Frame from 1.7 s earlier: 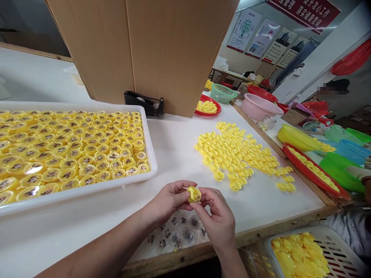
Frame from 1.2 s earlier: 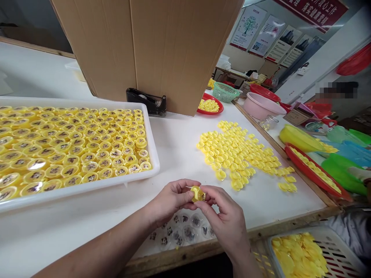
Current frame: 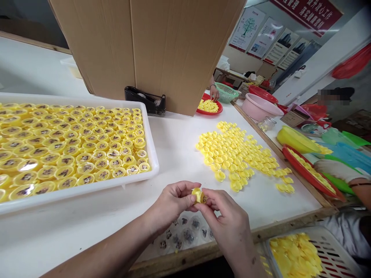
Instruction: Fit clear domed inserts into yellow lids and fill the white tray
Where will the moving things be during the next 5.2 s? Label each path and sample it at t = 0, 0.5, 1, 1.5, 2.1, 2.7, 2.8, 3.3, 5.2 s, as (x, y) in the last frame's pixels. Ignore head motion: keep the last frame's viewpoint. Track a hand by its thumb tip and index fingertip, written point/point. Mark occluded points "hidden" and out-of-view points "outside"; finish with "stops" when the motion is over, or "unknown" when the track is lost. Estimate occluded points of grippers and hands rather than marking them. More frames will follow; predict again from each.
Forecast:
yellow plastic lid: (197, 195) (196, 193) (196, 191) (195, 189) (140, 143) (140, 144) (141, 145) hidden hidden
clear domed picture insert: (201, 198) hidden hidden hidden (141, 144) hidden hidden hidden hidden

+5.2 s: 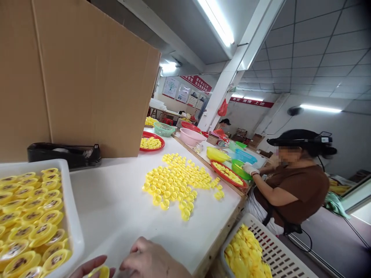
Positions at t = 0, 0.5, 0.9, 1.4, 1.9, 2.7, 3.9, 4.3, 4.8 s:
yellow plastic lid: hidden hidden hidden (94, 273) (94, 275) (106, 275) (107, 277) outside outside
clear domed picture insert: hidden hidden hidden hidden hidden (110, 273) (111, 277) outside outside

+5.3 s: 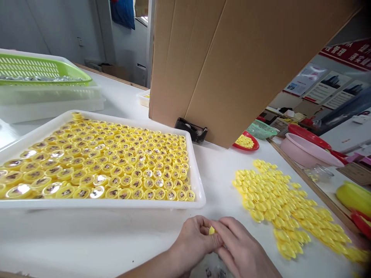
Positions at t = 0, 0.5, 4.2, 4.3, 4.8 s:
yellow plastic lid: (212, 230) (190, 179) hidden hidden hidden
clear domed picture insert: (205, 207) (192, 179) hidden hidden hidden
left hand: (228, 238)/(217, 230) (219, 218)/(215, 227) (226, 242)/(222, 243) (224, 240)/(220, 240) (223, 232)/(217, 229)
right hand: (225, 243)/(209, 224) (191, 182)/(189, 176) (245, 176)/(243, 177) (268, 201)/(263, 201) (259, 218)/(259, 215)

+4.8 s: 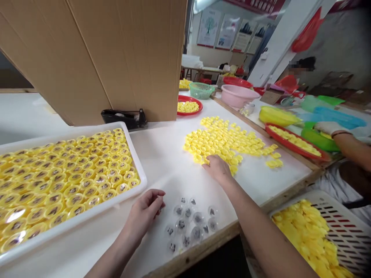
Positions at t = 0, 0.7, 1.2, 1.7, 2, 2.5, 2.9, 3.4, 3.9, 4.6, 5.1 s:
yellow plastic lid: (205, 161) (151, 197) (151, 195) (163, 204) (164, 204) (162, 204) (163, 205) (166, 207) (166, 205) (165, 206) (148, 186)
clear domed picture insert: hidden hidden hidden (171, 202) (167, 203) (166, 204) (168, 204) (169, 208) (167, 210) (166, 209) (152, 185)
left hand: (164, 196)/(164, 196) (154, 191)/(155, 188) (150, 192)/(154, 185) (159, 198)/(170, 195) (160, 198)/(168, 195) (157, 197)/(168, 195) (161, 201)/(166, 195) (166, 204)/(171, 198) (168, 210)/(169, 205) (169, 209)/(166, 209) (145, 190)/(154, 198)
right hand: (206, 164)/(206, 162) (176, 193)/(171, 195) (164, 207)/(166, 213) (172, 197)/(167, 195) (170, 198)/(168, 199) (170, 209)/(164, 199) (170, 208)/(164, 200) (171, 210)/(166, 204) (171, 213)/(170, 202) (167, 211)/(168, 204) (156, 186)/(143, 187)

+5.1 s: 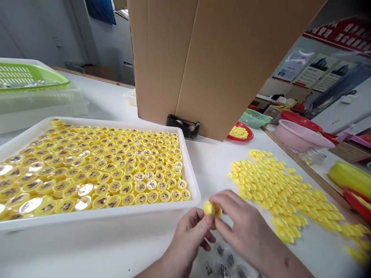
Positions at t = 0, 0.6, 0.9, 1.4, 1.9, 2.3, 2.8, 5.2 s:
yellow plastic lid: (212, 209) (180, 167) (179, 169) (178, 168) (177, 170) (178, 171) hidden hidden
clear domed picture insert: (216, 210) (182, 168) hidden hidden hidden hidden hidden hidden
left hand: (213, 214)/(211, 223) (214, 238)/(214, 231) (217, 242)/(216, 235) (218, 247)/(218, 239) (217, 247)/(218, 239) (217, 250)/(219, 241) (217, 249)/(218, 241) (182, 173)/(183, 176)
right hand: (219, 213)/(209, 208) (188, 170)/(179, 169) (190, 169)/(183, 172) (188, 172)/(180, 172) (189, 171)/(177, 171) (187, 169)/(178, 171) (186, 169)/(180, 173) unknown

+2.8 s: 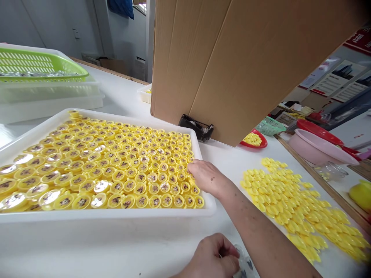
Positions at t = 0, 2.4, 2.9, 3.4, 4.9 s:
left hand: (235, 268)/(235, 259) (197, 179)/(197, 182) (198, 181)/(200, 187) (197, 182)/(201, 188) (231, 224)/(231, 219)

